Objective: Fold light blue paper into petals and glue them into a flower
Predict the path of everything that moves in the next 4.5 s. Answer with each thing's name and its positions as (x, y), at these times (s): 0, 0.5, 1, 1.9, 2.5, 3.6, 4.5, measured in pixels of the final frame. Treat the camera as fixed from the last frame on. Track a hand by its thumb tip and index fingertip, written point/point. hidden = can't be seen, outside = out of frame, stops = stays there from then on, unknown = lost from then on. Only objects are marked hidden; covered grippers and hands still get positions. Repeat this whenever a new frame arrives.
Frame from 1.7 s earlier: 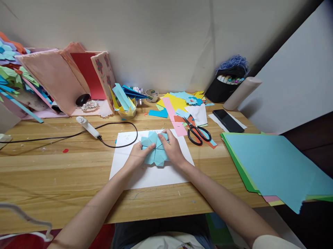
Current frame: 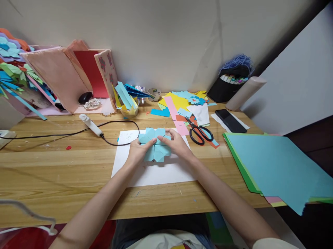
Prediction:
left hand: (158, 139)/(154, 140) (154, 136)/(153, 140) (154, 144)/(152, 144) (153, 140)/(149, 139) (150, 138)/(149, 142) (153, 141)/(151, 140) (150, 138)/(147, 139)
right hand: (159, 138)/(158, 133) (157, 141)/(157, 142) (157, 146)/(155, 146) (159, 139)/(159, 140) (158, 141)/(156, 141) (162, 142)/(160, 148) (157, 147)/(158, 132)

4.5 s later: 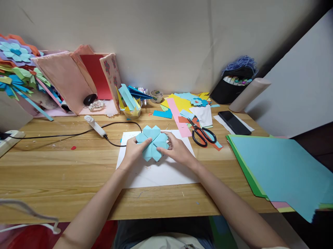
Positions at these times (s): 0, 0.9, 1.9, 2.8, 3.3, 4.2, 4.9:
light blue paper petal cluster: (152, 143) (158, 151) (152, 150) (150, 142) (151, 143) (156, 143) (156, 144)
left hand: (152, 139)/(149, 140) (158, 150)/(159, 147) (156, 147)/(152, 149) (153, 139)/(150, 137) (153, 139)/(150, 138) (157, 145)/(153, 138) (157, 144)/(153, 139)
right hand: (159, 148)/(160, 134) (163, 148)/(159, 135) (163, 147)/(157, 146) (161, 142)/(163, 144) (162, 140)/(166, 146) (166, 136)/(164, 137) (165, 139)/(167, 142)

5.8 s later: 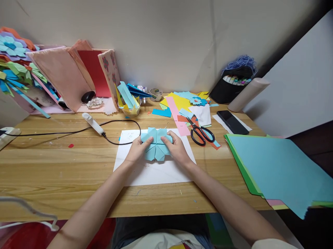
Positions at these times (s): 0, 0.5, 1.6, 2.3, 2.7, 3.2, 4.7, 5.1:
left hand: (155, 138)/(155, 140) (156, 144)/(153, 142) (155, 142)/(154, 142) stops
right hand: (163, 137)/(165, 140) (160, 141)/(159, 138) (166, 135)/(170, 144) (167, 133)/(168, 141) (166, 133)/(168, 142) (165, 133)/(167, 142) (158, 138)/(156, 138) (157, 139)/(155, 138)

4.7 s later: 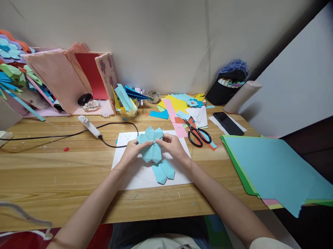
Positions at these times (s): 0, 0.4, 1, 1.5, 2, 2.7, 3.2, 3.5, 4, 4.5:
light blue paper petal cluster: (151, 145) (151, 145) (149, 140) (132, 131) (145, 141) (149, 145) (151, 148) (152, 148) (149, 144) (150, 146)
light blue folded paper petal piece: (163, 172) (163, 172) (163, 172) (163, 173) (167, 139) (169, 150) (167, 152) (167, 152) (164, 146) (162, 145)
left hand: (154, 142)/(151, 142) (154, 144)/(148, 146) (150, 140)/(146, 142) (135, 132)/(131, 133) (147, 139)/(144, 139) (153, 145)/(148, 143) (156, 148)/(150, 148) (157, 149)/(153, 147) (152, 144)/(149, 142) (153, 145)/(149, 144)
right hand: (156, 140)/(154, 140) (155, 141)/(153, 141) (155, 143)/(155, 144) (163, 175)/(166, 163) (168, 135)/(168, 129) (163, 145)/(167, 139) (162, 146)/(167, 142) (162, 146)/(168, 141) (164, 142)/(166, 139) (161, 137)/(165, 136)

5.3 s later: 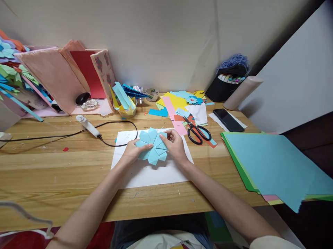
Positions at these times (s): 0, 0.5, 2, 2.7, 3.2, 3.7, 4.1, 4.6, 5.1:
left hand: (155, 145)/(152, 144) (157, 141)/(156, 141) (152, 139)/(152, 139) (152, 140)/(153, 141) (153, 139)/(153, 141) (154, 140)/(154, 141) (153, 139)/(154, 140) (152, 140)/(154, 141) (153, 142)/(155, 143)
right hand: (162, 135)/(164, 135) (165, 133)/(168, 135) (165, 132)/(170, 138) (165, 133)/(168, 139) (164, 131)/(167, 137) (163, 131)/(167, 136) (164, 130)/(168, 135) (164, 130)/(168, 135) (162, 133)/(162, 134)

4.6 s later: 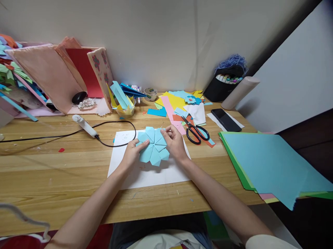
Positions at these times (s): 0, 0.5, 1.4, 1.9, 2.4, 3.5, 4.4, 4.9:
light blue paper petal cluster: (152, 146) (154, 148) (154, 144) (148, 146) (146, 142) (104, 168) (63, 167) (56, 166)
light blue folded paper petal piece: (161, 140) (163, 141) (164, 139) (178, 125) (178, 131) stops
left hand: (150, 140)/(152, 141) (152, 142)/(153, 144) (153, 143)/(153, 142) (149, 143)/(148, 144) (146, 139)/(145, 140) (84, 164)/(99, 164) (60, 164)/(69, 162) (54, 162)/(61, 163)
right hand: (162, 131)/(166, 135) (160, 133)/(161, 134) (162, 131)/(163, 132) (180, 121)/(179, 123) (151, 145)/(152, 144) (120, 169)/(111, 175) (88, 152)/(83, 145) (81, 141)/(89, 136)

